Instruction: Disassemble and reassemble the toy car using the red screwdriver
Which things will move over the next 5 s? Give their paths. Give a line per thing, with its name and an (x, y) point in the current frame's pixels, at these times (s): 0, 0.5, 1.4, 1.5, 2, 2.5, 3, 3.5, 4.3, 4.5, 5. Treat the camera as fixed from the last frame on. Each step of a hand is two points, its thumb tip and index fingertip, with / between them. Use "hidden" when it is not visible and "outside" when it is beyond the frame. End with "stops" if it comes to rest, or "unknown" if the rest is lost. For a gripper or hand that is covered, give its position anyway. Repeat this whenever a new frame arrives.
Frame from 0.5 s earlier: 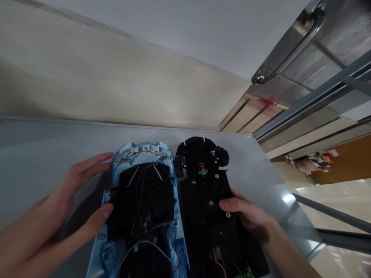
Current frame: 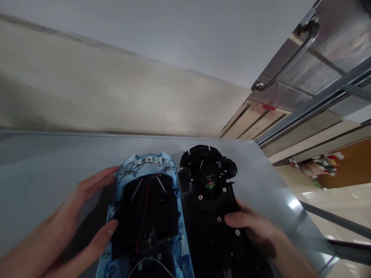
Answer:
black toy car chassis: (216, 220) (222, 226) (235, 259) (237, 264) outside hidden outside outside outside outside outside
right hand: (226, 226)/(206, 201) (223, 212)/(211, 197) unknown

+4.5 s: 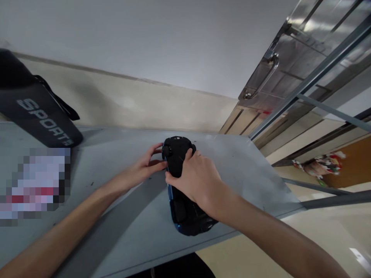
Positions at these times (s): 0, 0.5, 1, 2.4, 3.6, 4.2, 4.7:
red screwdriver: (206, 159) (206, 159) (206, 159) (222, 153) (214, 145) stops
left hand: (169, 162)/(167, 144) (170, 161)/(167, 144) (170, 160)/(166, 142) (153, 179)/(150, 183) (169, 173)/(167, 177) (171, 172)/(168, 177) (171, 168)/(170, 171)
right hand: (169, 172)/(190, 156) (195, 159)/(195, 150) (199, 168)/(195, 164) (215, 145)/(211, 144) (205, 140)/(200, 140) stops

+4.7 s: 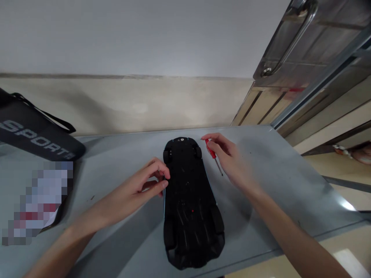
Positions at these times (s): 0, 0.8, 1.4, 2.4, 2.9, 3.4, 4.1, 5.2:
red screwdriver: (214, 156) (213, 156) (217, 155) (220, 153) (224, 148) (228, 147) (229, 148) (218, 156)
small metal screw: hidden hidden hidden (170, 168) (209, 175) (211, 176) hidden hidden
left hand: (168, 181)/(168, 183) (168, 181)/(165, 178) (159, 169)/(158, 173) (168, 171)/(168, 170) (211, 176)/(206, 179) (215, 176)/(209, 180) (202, 183)/(211, 179) (165, 153)/(163, 141)
right hand: (208, 141)/(202, 142) (208, 141)/(202, 143) (210, 140)/(205, 141) (214, 138)/(208, 137) (219, 135)/(212, 133) (221, 133)/(216, 131) (222, 132)/(216, 132) (210, 151)/(214, 164)

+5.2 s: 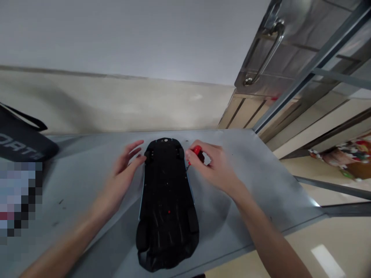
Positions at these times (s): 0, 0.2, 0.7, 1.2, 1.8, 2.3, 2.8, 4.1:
red screwdriver: (194, 155) (192, 160) (190, 163) (189, 163) (188, 168) stops
left hand: (147, 153)/(146, 141) (149, 152)/(147, 141) (156, 160)/(148, 141) stops
right hand: (187, 151)/(192, 163) (187, 153)/(193, 166) (185, 157)/(191, 168) (184, 159)/(190, 169) (184, 165)/(178, 166) (187, 168)/(173, 164) (190, 162)/(179, 164) (189, 165)/(177, 165)

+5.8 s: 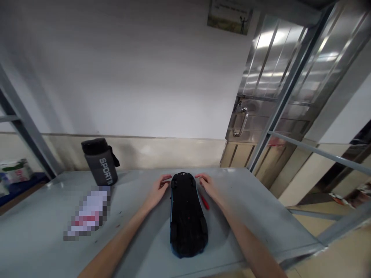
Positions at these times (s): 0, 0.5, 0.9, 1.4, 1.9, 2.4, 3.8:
right hand: (193, 178)/(194, 173) (196, 181)/(196, 176) (195, 181)/(196, 176) (197, 181)/(198, 176) (204, 182)/(199, 182) (202, 183)/(197, 183) (205, 188)/(203, 191)

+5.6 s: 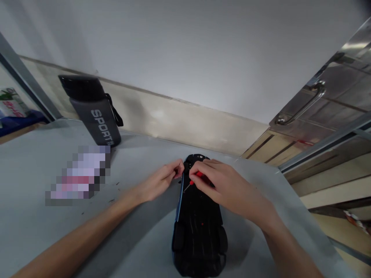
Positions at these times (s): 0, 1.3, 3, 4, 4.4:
red screwdriver: (194, 180) (193, 182) (208, 172) (208, 176) (208, 178)
left hand: (176, 176)/(178, 179) (188, 183)/(187, 182) unknown
right hand: (193, 178)/(193, 184) (189, 181)/(187, 184) (215, 168)/(211, 171) (215, 172)/(210, 173) (214, 174)/(210, 174)

